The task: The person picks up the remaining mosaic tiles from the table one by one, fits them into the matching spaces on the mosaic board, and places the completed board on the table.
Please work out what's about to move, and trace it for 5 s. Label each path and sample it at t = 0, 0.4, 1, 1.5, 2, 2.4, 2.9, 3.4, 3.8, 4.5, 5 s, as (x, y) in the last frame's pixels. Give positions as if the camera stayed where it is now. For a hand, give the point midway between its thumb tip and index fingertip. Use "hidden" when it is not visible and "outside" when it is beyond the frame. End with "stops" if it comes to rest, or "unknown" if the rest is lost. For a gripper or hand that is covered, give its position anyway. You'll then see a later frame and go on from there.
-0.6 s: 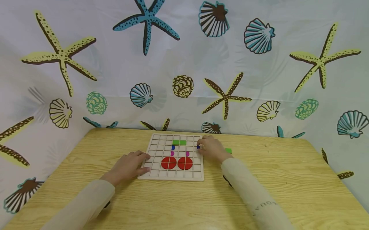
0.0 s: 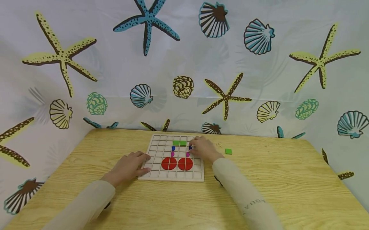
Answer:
right hand: (179, 145) (178, 145) (178, 145) (179, 145) (186, 144) (195, 144) (205, 145) (211, 147) stops

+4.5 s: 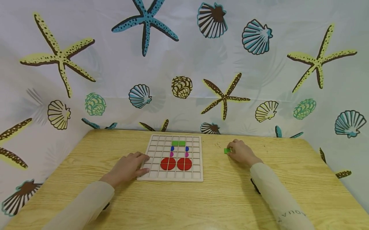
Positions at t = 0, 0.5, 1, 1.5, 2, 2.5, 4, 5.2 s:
green square tile: (227, 151) (225, 150) (216, 149) (208, 148) (198, 147) (192, 144) (189, 144) hidden
right hand: (213, 148) (212, 147) (204, 145) (196, 145) (187, 144) (182, 142) (179, 141) unknown

